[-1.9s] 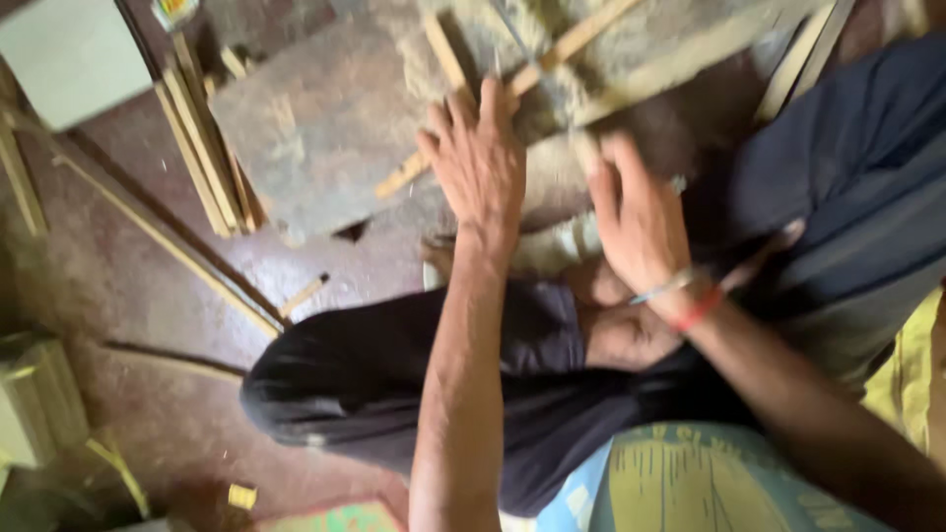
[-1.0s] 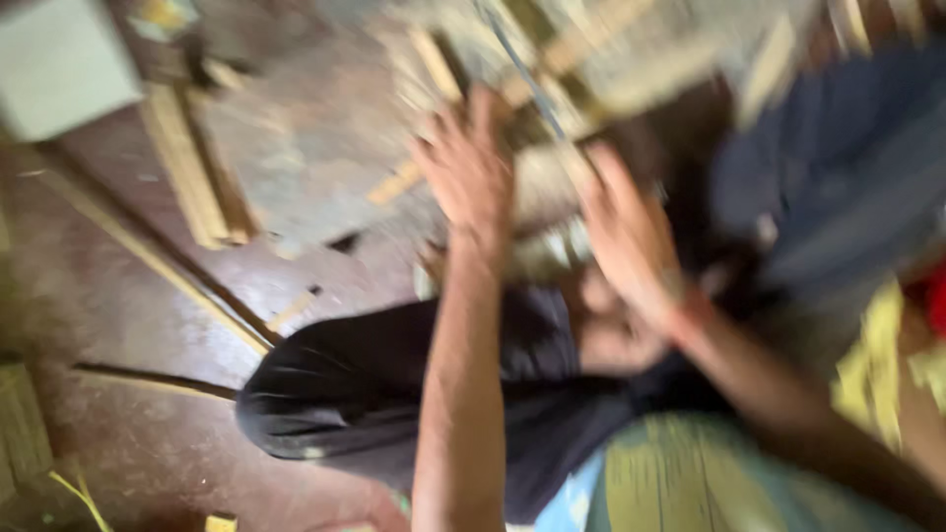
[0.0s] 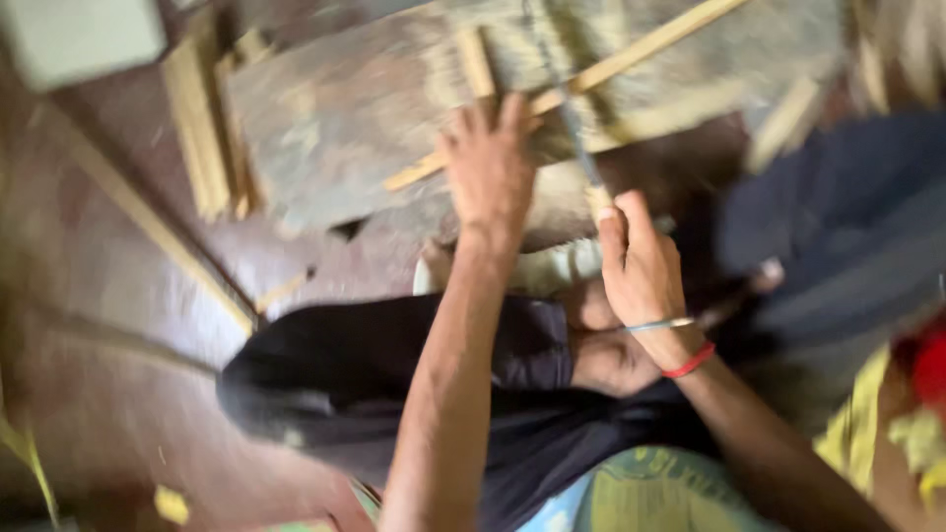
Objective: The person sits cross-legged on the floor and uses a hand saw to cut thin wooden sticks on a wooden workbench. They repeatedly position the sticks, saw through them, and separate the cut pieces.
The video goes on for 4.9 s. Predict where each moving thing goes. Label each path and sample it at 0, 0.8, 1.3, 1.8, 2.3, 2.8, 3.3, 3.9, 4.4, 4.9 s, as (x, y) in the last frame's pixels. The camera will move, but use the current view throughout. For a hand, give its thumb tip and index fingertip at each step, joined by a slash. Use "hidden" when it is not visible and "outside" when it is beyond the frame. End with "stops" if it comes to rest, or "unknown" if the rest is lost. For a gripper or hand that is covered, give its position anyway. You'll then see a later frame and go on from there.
small hand saw with wooden handle: (579, 148) (577, 147) (556, 94) (569, 118) (562, 133) (562, 114) (547, 88) (547, 126) (568, 127) (547, 136)
long thin wooden stick: (584, 80) (566, 76) (545, 81) (577, 91) (550, 93) (409, 164) (562, 78) (405, 184) (529, 85) (540, 77)
left hand: (504, 110)/(502, 65) (509, 116)/(495, 101) (506, 134)/(506, 98) (493, 129)/(494, 94) (515, 128)/(506, 99) (520, 149)/(522, 111) (484, 133)/(473, 77) (492, 142)/(489, 113) (470, 117)/(469, 67) (475, 128)/(486, 83)
right hand: (589, 159)/(594, 127) (616, 220)/(620, 211) (588, 148)/(588, 155) (580, 154)/(576, 141) (593, 145)/(589, 159) (587, 145)/(587, 155) (575, 132)/(583, 152) (554, 157)/(562, 135) (578, 170)/(582, 188) (566, 162)/(565, 152)

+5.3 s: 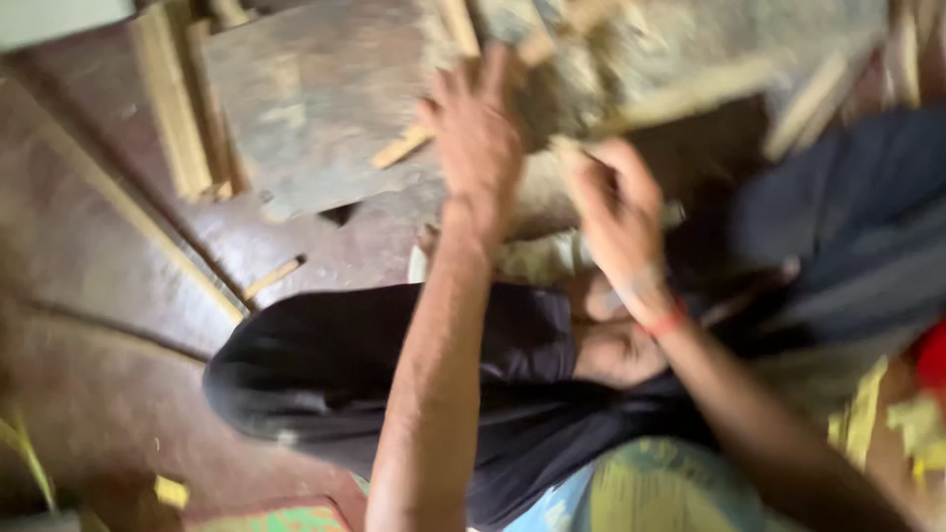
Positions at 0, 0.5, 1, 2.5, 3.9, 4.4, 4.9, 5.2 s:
small hand saw with wooden handle: (556, 118) (549, 97) (552, 118) (549, 127) (555, 62) (554, 113) (550, 105) (551, 100)
long thin wooden stick: (550, 38) (553, 44) (378, 155) (554, 54) (582, 48) (587, 31) (520, 59) (565, 47)
left hand: (471, 99)/(477, 40) (471, 90)/(485, 49) (488, 147)/(498, 98) (464, 102)/(472, 41) (499, 132)/(510, 115) (463, 79)/(479, 57) (491, 118)/(507, 93) (490, 100)/(492, 90)
right hand: (567, 161)/(577, 176) (574, 129)/(578, 146) (584, 171)/(590, 169) (562, 124)/(566, 123) (588, 150)/(590, 139) (560, 117)/(559, 104) (589, 178)/(598, 192) (597, 184)/(600, 197)

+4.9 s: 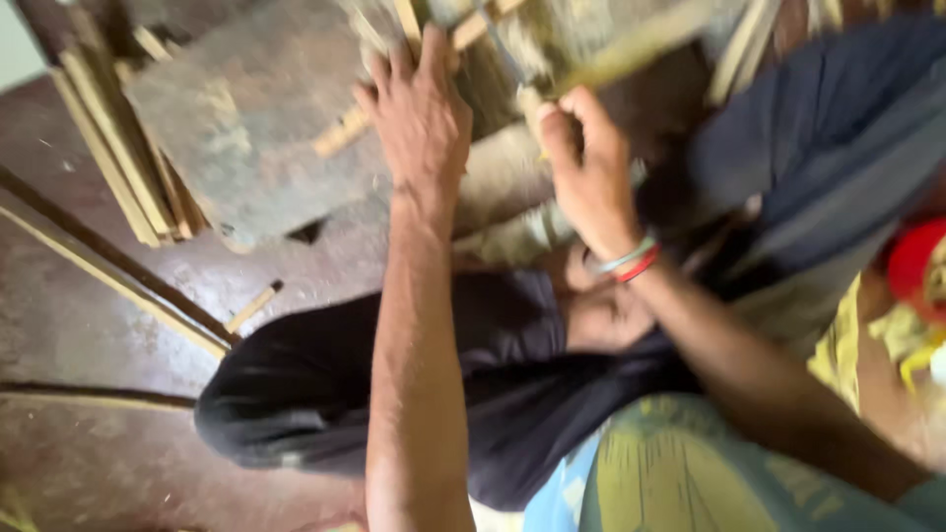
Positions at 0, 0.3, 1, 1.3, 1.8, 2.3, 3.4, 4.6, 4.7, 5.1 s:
small hand saw with wooden handle: (511, 68) (511, 62) (547, 93) (615, 46) (585, 57) (627, 34) (569, 18) (536, 32) (539, 32) (521, 62)
long thin wooden stick: (476, 27) (519, 7) (541, 29) (544, 34) (527, 76) (584, 54) (598, 26) outside outside (547, 15)
short wooden stick: (409, 21) (409, 21) (409, 21) (409, 21) (409, 21) (441, 73) (447, 44) (447, 44) (447, 44) (412, 53)
left hand: (455, 90)/(468, 63) (451, 71)/(452, 61) (456, 130)/(444, 125) (496, 189)/(494, 177) (628, 250)/(583, 215) (426, 156)/(417, 142) (455, 176)/(474, 122) (495, 78)/(444, 79) (507, 84)/(436, 31) (448, 106)/(428, 68)
right hand: (559, 136)/(569, 150) (566, 141)/(572, 154) (601, 164)/(601, 165) (644, 166)/(640, 132) (595, 203)/(610, 136) (619, 200)/(642, 136) (541, 152)/(572, 110) (580, 109)/(596, 80) (579, 108)/(592, 84) (559, 136)/(569, 112)

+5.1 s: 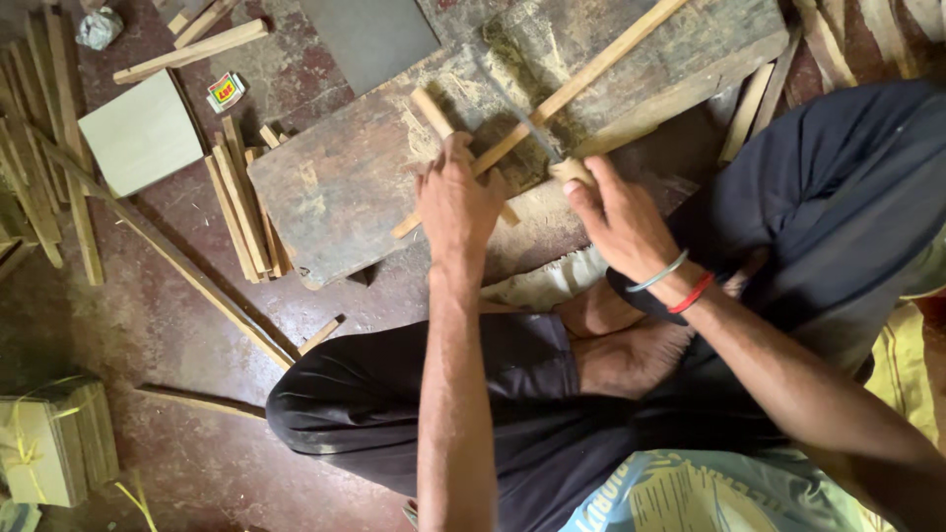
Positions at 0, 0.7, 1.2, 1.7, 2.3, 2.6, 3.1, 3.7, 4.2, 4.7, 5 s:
small hand saw with wooden handle: (538, 133) (523, 141) (533, 145) (535, 147) (518, 119) (520, 128) (534, 162) (539, 161) (527, 162) (521, 141) (529, 126)
long thin wooden stick: (562, 98) (543, 112) (557, 112) (556, 112) (551, 103) (544, 106) (538, 111) (559, 123) (509, 120) (539, 128) (543, 118)
short wooden stick: (446, 130) (433, 140) (436, 143) (434, 141) (424, 131) stops
left hand: (484, 169)/(468, 141) (479, 169)/(469, 149) (484, 184)/(454, 154) (484, 171)/(489, 139) (499, 182)/(494, 153) (494, 178)/(488, 154) (466, 174)/(467, 137) (486, 184)/(482, 147) (486, 187)/(470, 147) (487, 196)/(485, 160) (497, 168)/(485, 152)
right hand: (571, 188)/(582, 170) (557, 201)/(569, 182) (563, 198)/(578, 176) (565, 200)/(578, 178) (556, 159)/(565, 164) (559, 169)/(570, 178) (557, 181)/(568, 193) (567, 182)/(570, 198) (565, 209)/(578, 215) (536, 174)/(551, 192) (564, 192)/(569, 199)

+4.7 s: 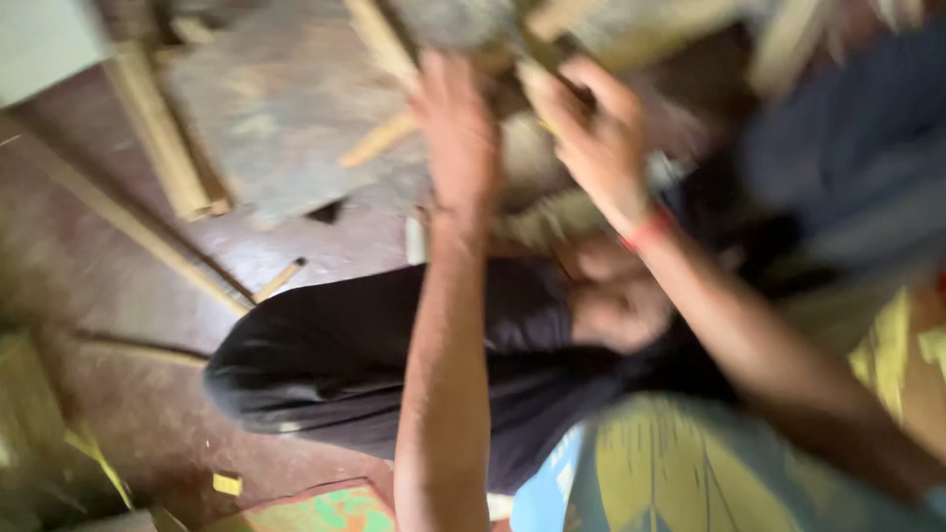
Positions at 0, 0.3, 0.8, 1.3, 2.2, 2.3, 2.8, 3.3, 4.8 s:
small hand saw with wooden handle: (520, 44) (527, 21) (521, 19) (542, 85) (528, 99) (519, 88) (539, 95) (522, 86) (526, 41)
long thin wooden stick: (541, 24) (548, 10) (523, 1) (566, 46) (530, 31) (355, 132) (538, 46) (361, 128) (553, 22)
left hand: (470, 116)/(469, 68) (484, 80)/(470, 57) (478, 83)/(468, 42) (483, 95)/(474, 48) (442, 83)/(445, 46) (459, 86)/(460, 67) (459, 97)/(456, 52) (483, 99)/(464, 57) (469, 101)/(459, 60)
right hand: (538, 93)/(555, 118) (566, 114)/(571, 122) (570, 112)/(584, 124) (552, 122)/(560, 140) (551, 147)/(563, 167) (568, 165)/(584, 186) (555, 139)/(568, 162) (548, 137)/(561, 143) (551, 111)/(566, 109)

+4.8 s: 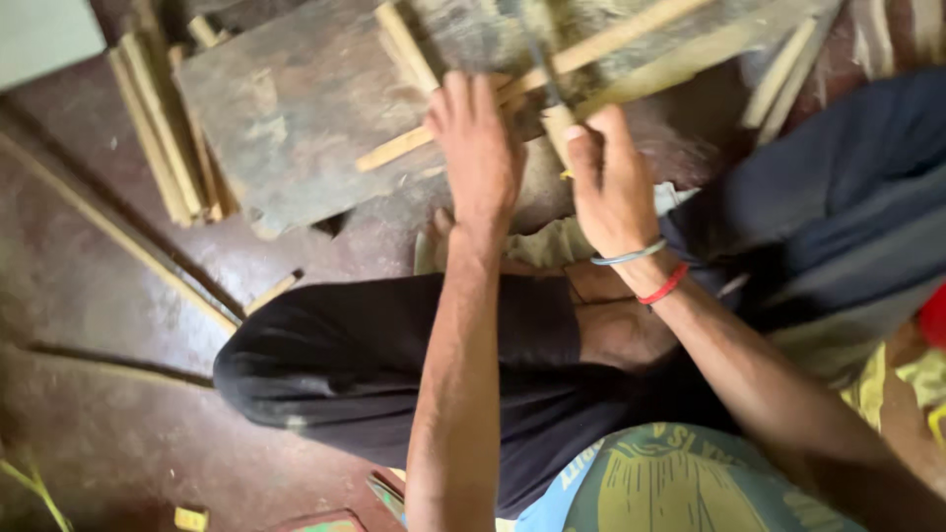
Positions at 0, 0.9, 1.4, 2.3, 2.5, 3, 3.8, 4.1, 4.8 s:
small hand saw with wooden handle: (545, 74) (550, 91) (543, 90) (594, 130) (596, 131) (619, 132) (516, 115) (495, 111) (508, 70)
long thin wooden stick: (569, 59) (560, 62) (568, 55) (585, 39) (587, 42) (587, 42) (766, 117) (753, 113) (791, 148)
left hand: (483, 128)/(478, 88) (491, 115)/(492, 72) (504, 122)/(499, 82) (505, 94)/(499, 82) (503, 98)/(496, 78) (486, 107)/(495, 71) (586, 169)/(556, 176) (580, 156)/(550, 161) (592, 145)/(560, 155)
right hand: (567, 139)/(579, 139) (560, 161)/(585, 154) (559, 158)/(581, 152) (631, 207)/(660, 197) (638, 204)/(668, 194) (664, 216)/(689, 199) (604, 177)/(634, 140) (598, 163)/(630, 134) (615, 146)/(639, 128)

